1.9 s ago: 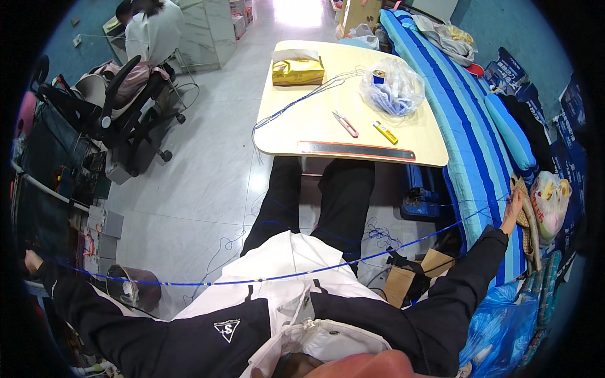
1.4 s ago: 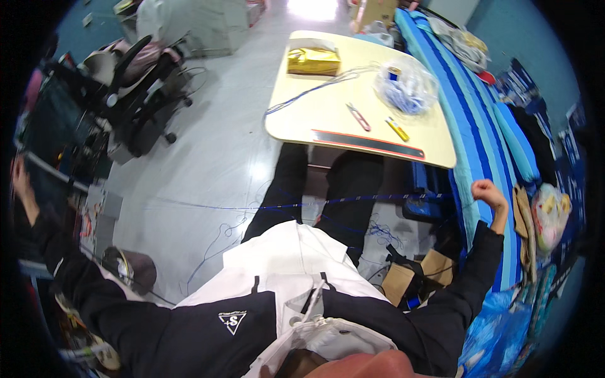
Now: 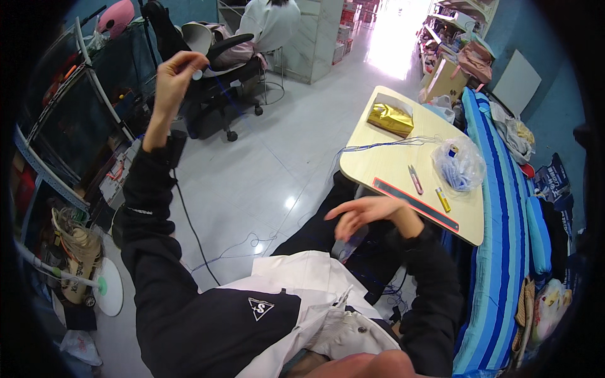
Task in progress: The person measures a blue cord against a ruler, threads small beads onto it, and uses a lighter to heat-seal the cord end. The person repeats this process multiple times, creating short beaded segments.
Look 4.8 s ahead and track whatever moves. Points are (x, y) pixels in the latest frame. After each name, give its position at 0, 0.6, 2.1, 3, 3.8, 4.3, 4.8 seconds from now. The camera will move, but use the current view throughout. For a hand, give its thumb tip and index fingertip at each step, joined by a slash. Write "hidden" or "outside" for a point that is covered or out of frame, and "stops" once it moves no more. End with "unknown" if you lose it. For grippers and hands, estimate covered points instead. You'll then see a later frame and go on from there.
blue beaded cord: (236, 106) (369, 148) (394, 198) (399, 198) (366, 181) (379, 194) (358, 202)
left hand: (200, 62)/(205, 60) (351, 163)/(354, 168) (366, 183)/(366, 182) (364, 182)/(363, 179) (367, 183)/(365, 183) (370, 195)/(376, 189) (362, 205)/(364, 204)
right hand: (353, 220)/(328, 216) (381, 133)/(378, 141) (427, 213)/(430, 213) (433, 217)/(436, 217) (375, 196)/(384, 180) (384, 196)/(383, 198) (380, 208)/(376, 212)

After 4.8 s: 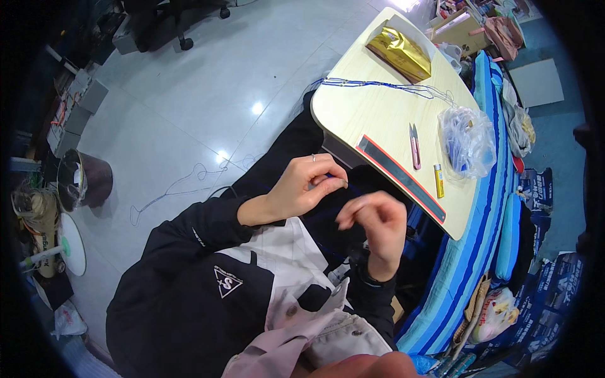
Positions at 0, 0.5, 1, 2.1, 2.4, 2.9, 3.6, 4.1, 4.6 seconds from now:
blue beaded cord: (331, 176) (343, 173) (341, 187) (331, 212) (338, 218) (334, 203) (336, 201) (335, 212) (345, 211)
left hand: (337, 182)/(340, 180) (331, 179)/(337, 182) (325, 189)/(328, 189) (322, 205)/(323, 209) (324, 214)/(325, 216) (324, 197)/(329, 199) (321, 195)/(325, 196) (321, 204)/(322, 205) (337, 210)/(338, 213)
right hand: (364, 204)/(356, 207) (366, 195)/(355, 194) (349, 196)/(358, 189) (332, 229)/(321, 224) (338, 224)/(334, 229) (345, 210)/(333, 212) (347, 215)/(341, 202) (360, 208)/(352, 207) (400, 177)/(389, 179)

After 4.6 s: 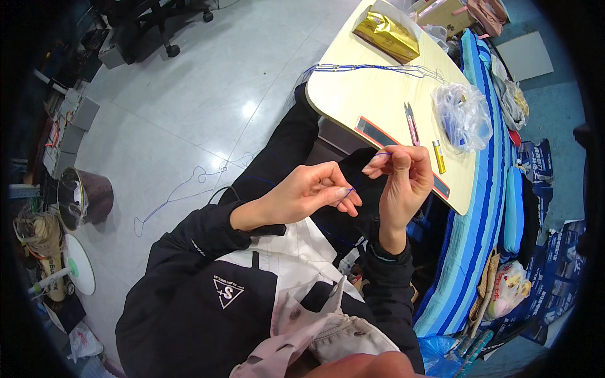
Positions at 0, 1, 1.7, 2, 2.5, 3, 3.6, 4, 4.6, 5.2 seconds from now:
blue beaded cord: (352, 190) (347, 189) (347, 179) (355, 176) (328, 191) (357, 198) (330, 185) (331, 179) (331, 187) (318, 182)
pink thread snips: (412, 126) (412, 126) (412, 126) (412, 126) (412, 126) (412, 126) (411, 118) (356, 184) (366, 192) (334, 199)
left hand: (343, 190)/(344, 193) (340, 180)/(344, 191) (340, 186)/(340, 192) (335, 182)/(335, 182) (326, 165)/(325, 164) (330, 176)/(331, 176) (325, 179)/(330, 171) (319, 176)/(322, 166) (321, 181)/(321, 182) (315, 176)/(314, 176)
right hand: (402, 151)/(391, 153) (404, 155)/(388, 154) (396, 153)/(381, 155) (413, 162)/(399, 163) (319, 287)/(329, 281) (445, 231)/(420, 238) (414, 128)/(414, 128) (327, 190)/(334, 172) (341, 185)/(334, 188) (344, 199)/(321, 210)

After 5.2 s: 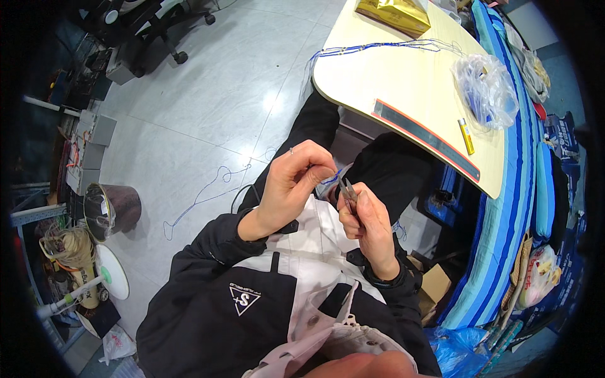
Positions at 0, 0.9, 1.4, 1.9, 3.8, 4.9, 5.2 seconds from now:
blue beaded cord: (334, 177) (342, 179) (342, 180) (344, 178) (343, 182) (351, 191) (347, 190)
pink thread snips: (349, 196) (348, 193) (355, 192) (365, 189) (430, 94) stops
yellow lighter: (466, 137) (466, 137) (466, 137) (466, 137) (356, 184) (399, 183) (377, 183)
left hand: (330, 170)/(328, 170) (331, 179)/(333, 177) (341, 186)/(344, 179) (339, 185)/(339, 186) (339, 175)/(338, 175) (344, 184)/(344, 182) (338, 187)/(338, 183)
right hand: (363, 193)/(341, 206) (360, 195)/(342, 207) (369, 192)/(350, 208) (380, 186)/(361, 198) (371, 169)/(348, 193) (383, 160)/(368, 165) (358, 183)/(350, 182)

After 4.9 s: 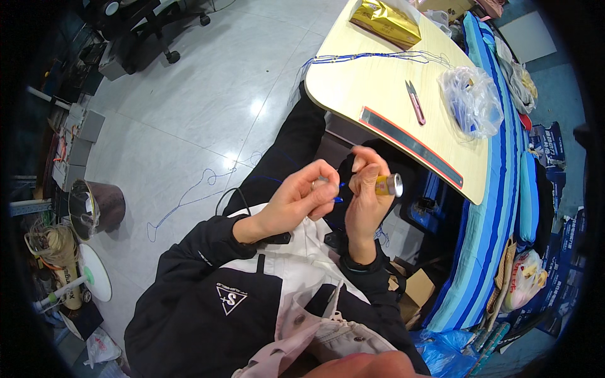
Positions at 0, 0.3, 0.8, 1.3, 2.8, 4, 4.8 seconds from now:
blue beaded cord: (338, 193) (335, 192) (338, 194) (336, 188) (336, 184) (331, 165) (307, 133)
yellow lighter: (386, 185) (365, 184) (374, 191) (363, 187) (366, 184) (451, 142) (451, 142)
left hand: (332, 185)/(332, 184) (326, 188)/(326, 185) (333, 190)/(334, 187) (326, 189)/(330, 188) (321, 198)/(334, 186) (332, 152)/(335, 147) (319, 83)/(326, 96)
right hand: (370, 164)/(355, 169) (345, 185)/(337, 185) (350, 180)/(344, 187) (384, 188)/(345, 193) (365, 181)/(343, 190) (335, 182)/(322, 163) (304, 149)/(304, 140)

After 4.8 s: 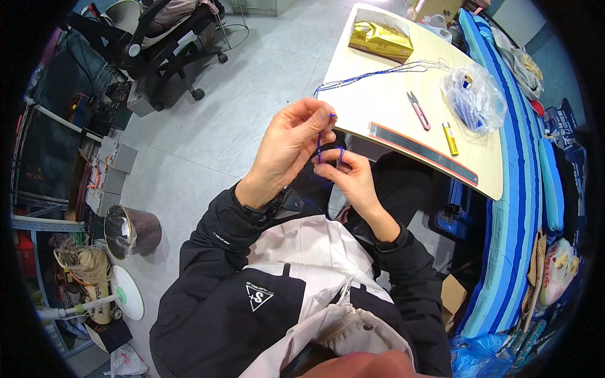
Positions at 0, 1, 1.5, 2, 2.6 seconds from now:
blue beaded cord: (320, 149) (323, 144) (332, 132) (331, 129) (370, 128)
left hand: (319, 107)/(328, 117) (314, 101)/(318, 108) (316, 100)/(319, 107) (315, 107)/(320, 113) (314, 116)/(314, 121)
right hand: (321, 165)/(320, 158) (324, 151)/(327, 148) (322, 153)/(327, 135) (332, 143)/(340, 128) (412, 129)/(411, 136)

